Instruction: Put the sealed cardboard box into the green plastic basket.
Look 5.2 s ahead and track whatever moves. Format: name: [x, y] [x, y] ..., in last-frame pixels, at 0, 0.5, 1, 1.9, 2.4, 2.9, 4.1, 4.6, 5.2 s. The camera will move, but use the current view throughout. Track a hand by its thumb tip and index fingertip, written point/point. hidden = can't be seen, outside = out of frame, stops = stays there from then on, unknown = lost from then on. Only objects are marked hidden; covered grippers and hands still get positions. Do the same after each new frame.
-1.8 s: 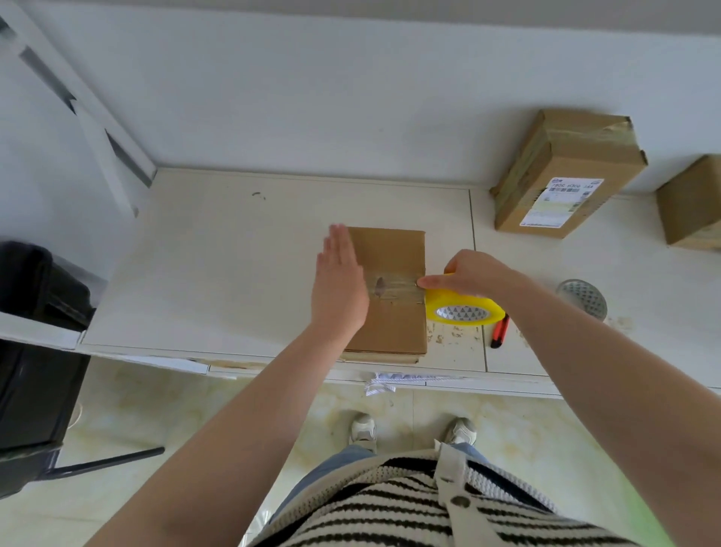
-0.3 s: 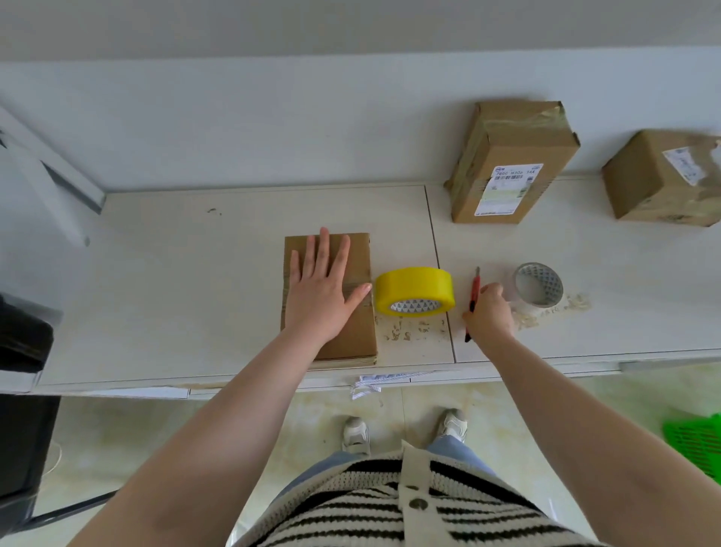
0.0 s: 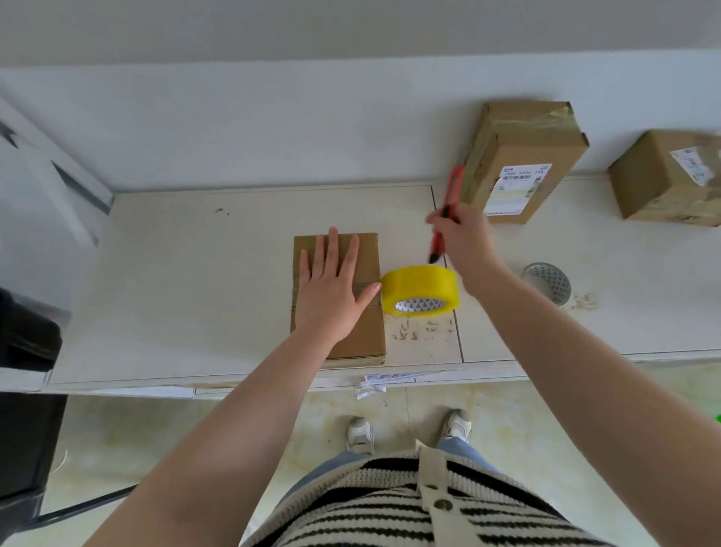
cardboard box with barcode label: [338, 297] [324, 294] stops
yellow tape roll: [419, 291] [419, 291] [419, 291] [419, 291] [419, 291] [419, 291] [428, 314] [428, 309] [434, 311]
red utility knife: [447, 212] [411, 257] [405, 273] [407, 265] [478, 292] hidden [473, 281] stops
left hand: [378, 281]/[353, 235] [362, 278]/[337, 233] [360, 280]/[338, 235] [361, 280]/[338, 234] [362, 280]/[338, 233] [362, 281]/[338, 235] [418, 282]/[416, 283] [429, 281]/[423, 282] [431, 272]/[437, 264]
right hand: [436, 220]/[428, 223] [409, 262]/[406, 267] [396, 272]/[408, 291] [401, 261]/[411, 289] [493, 300]/[485, 290] [375, 285]/[372, 281] [430, 297]/[421, 273] [433, 280]/[433, 287] [438, 270]/[430, 276]

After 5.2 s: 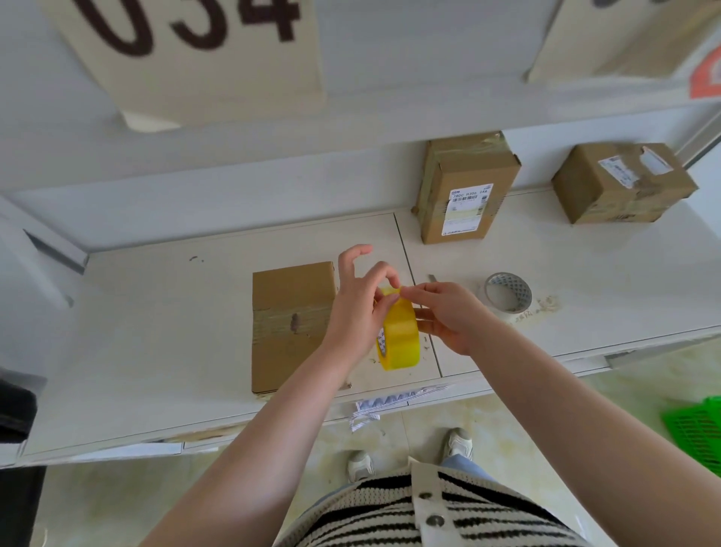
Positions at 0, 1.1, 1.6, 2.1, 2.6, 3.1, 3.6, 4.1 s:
cardboard box with barcode label: [294, 325] [294, 325] [294, 325] [294, 326] [297, 324] [296, 324] [307, 321] [306, 305]
yellow tape roll: [398, 329] [407, 309] [404, 324] [411, 326] stops
left hand: [392, 293]/[395, 285] [378, 271]/[381, 279] [369, 279]/[361, 256] [289, 312]/[256, 313] [285, 311]/[257, 311] [310, 301]/[282, 271] [313, 285]/[272, 285] [272, 294]/[307, 290]
right hand: [399, 291]/[394, 297] [424, 285]/[416, 284] [425, 314]/[422, 295] [332, 315]/[326, 298] [326, 313]/[327, 323] [326, 314]/[321, 320] [320, 295]/[317, 299] [328, 284]/[340, 286]

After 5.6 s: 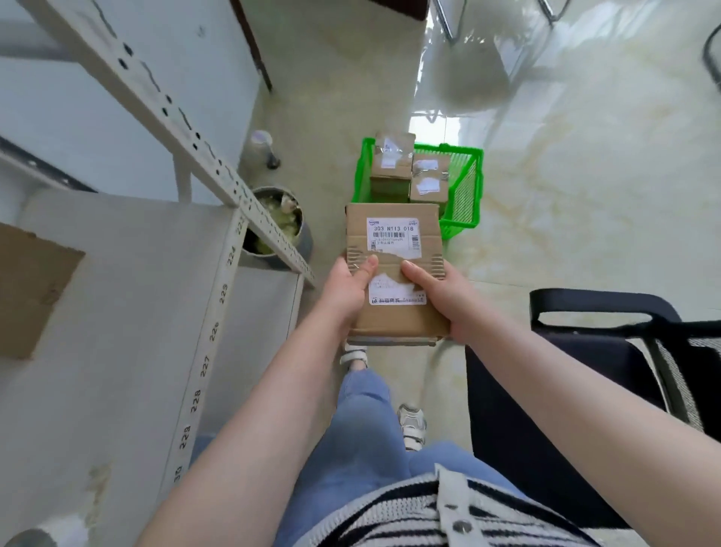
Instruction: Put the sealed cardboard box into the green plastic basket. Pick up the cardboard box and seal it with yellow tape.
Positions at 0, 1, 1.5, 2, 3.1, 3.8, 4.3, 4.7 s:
cardboard box with barcode label: [394, 272] [455, 149] [443, 152] [434, 164] [437, 113] [437, 113] hidden hidden
left hand: [375, 254]/[369, 256] [446, 137]/[435, 142] [425, 146]/[391, 136] [417, 163]/[387, 145] [404, 134]/[407, 136] [228, 296]/[230, 287] outside/[1, 410] outside
right hand: [398, 262]/[404, 261] [458, 143]/[457, 153] [444, 149]/[450, 150] [433, 161]/[444, 161] [416, 126]/[417, 125] [245, 221]/[250, 218] [54, 319]/[69, 308] outside/[28, 222]

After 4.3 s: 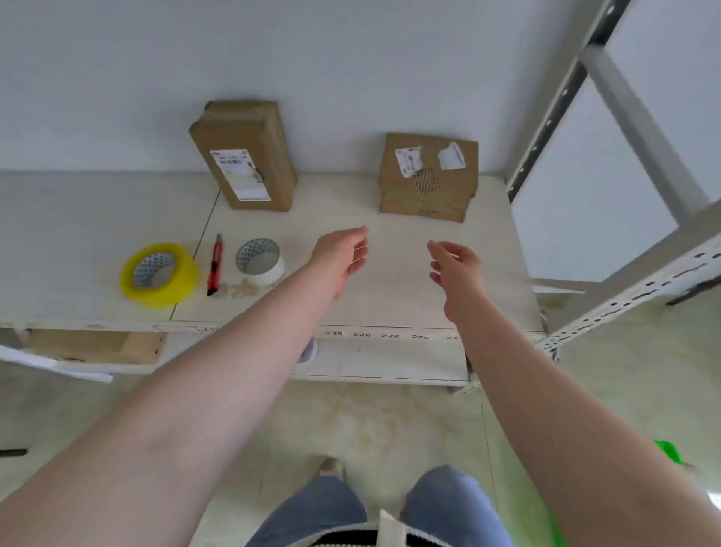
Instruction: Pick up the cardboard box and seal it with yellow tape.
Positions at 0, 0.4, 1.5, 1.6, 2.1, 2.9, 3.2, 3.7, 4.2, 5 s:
yellow tape roll: [159, 274] [159, 274] [159, 274] [159, 274] [159, 274] [159, 274] [159, 274] [159, 274] [162, 262] outside
cardboard box with torn labels: [428, 176] [428, 175] [198, 195] [170, 198] [105, 183] [31, 217] [49, 244] [57, 246] [2, 235] outside
left hand: [367, 229]/[367, 234] [398, 176]/[395, 180] [131, 177]/[102, 140] [100, 180]/[79, 144] [47, 173]/[95, 187] outside/[19, 233] [5, 219]/[37, 236] [31, 233]/[34, 234] [1, 218]/[2, 194] outside
right hand: [428, 242]/[436, 246] [469, 179]/[485, 194] [250, 162]/[236, 198] [216, 170]/[212, 200] [98, 151]/[143, 143] [26, 209]/[76, 217] [48, 237]/[69, 241] [72, 236]/[100, 242] [123, 272]/[143, 260] outside

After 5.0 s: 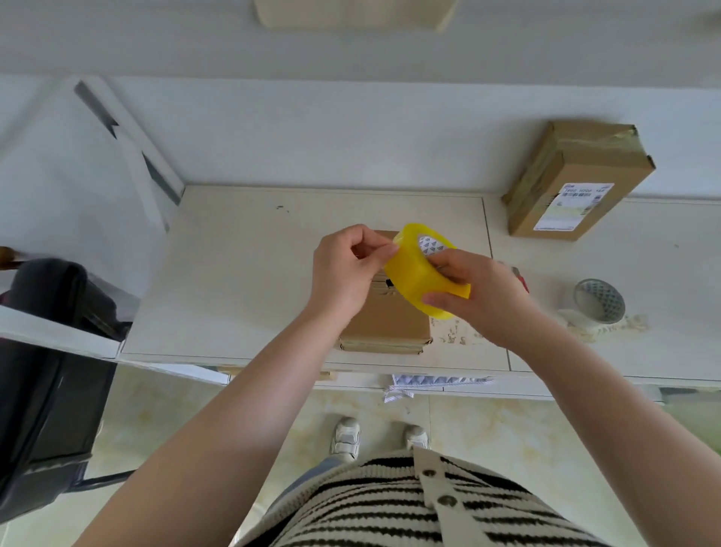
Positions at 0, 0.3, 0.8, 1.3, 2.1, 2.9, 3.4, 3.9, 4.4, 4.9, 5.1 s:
yellow tape roll: [427, 270] [453, 278] [453, 287] [453, 291] [454, 297] [456, 305] [474, 300] [463, 304] [430, 282] [423, 287] [420, 285]
left hand: [395, 243]/[392, 246] [388, 235]/[385, 242] [377, 239]/[385, 240] [389, 259]/[378, 247] [386, 233]/[372, 231] [366, 225]/[366, 218] [396, 251]/[378, 221] [367, 243]/[367, 247] [334, 269]/[335, 272] [337, 273]/[343, 277] [334, 273]/[328, 273]
right hand: [425, 293]/[422, 259] [436, 258]/[434, 231] [437, 254]/[418, 251] [429, 249]/[417, 254] [431, 253]/[421, 256] [436, 254]/[425, 259] [435, 248]/[429, 252] [416, 258]/[419, 265] [378, 242]/[415, 258] [371, 242]/[409, 254] [370, 242]/[408, 255]

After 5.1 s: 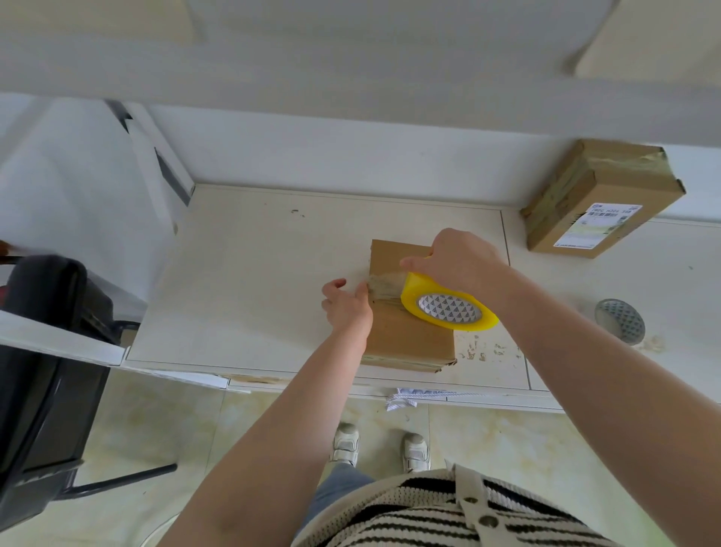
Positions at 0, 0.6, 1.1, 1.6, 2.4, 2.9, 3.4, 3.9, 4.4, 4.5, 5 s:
yellow tape roll: [449, 302] [448, 301] [516, 316] [499, 328] [495, 332] [499, 330] [478, 319] [478, 286] [474, 290] [473, 290] [503, 306]
cardboard box with torn labels: [407, 305] [405, 304] [410, 304] [408, 304] [409, 305] [403, 306] [390, 298] [397, 298] [415, 302] stops
left hand: [356, 284]/[349, 284] [366, 273]/[365, 303] [364, 275]/[361, 307] [371, 278]/[364, 310] [424, 283]/[402, 240] [445, 299]/[409, 251] [420, 284]/[365, 238] [403, 283]/[360, 251] [390, 276]/[398, 290] [386, 274]/[397, 294] [377, 278]/[379, 314]
right hand: [400, 256]/[441, 271] [392, 252]/[442, 271] [460, 286]/[502, 297] [443, 298]/[486, 312] [443, 300]/[483, 312] [470, 297]/[501, 318] [442, 277]/[472, 301] [431, 248]/[477, 257] [418, 252]/[466, 257] [414, 253]/[464, 261] [448, 277]/[496, 279]

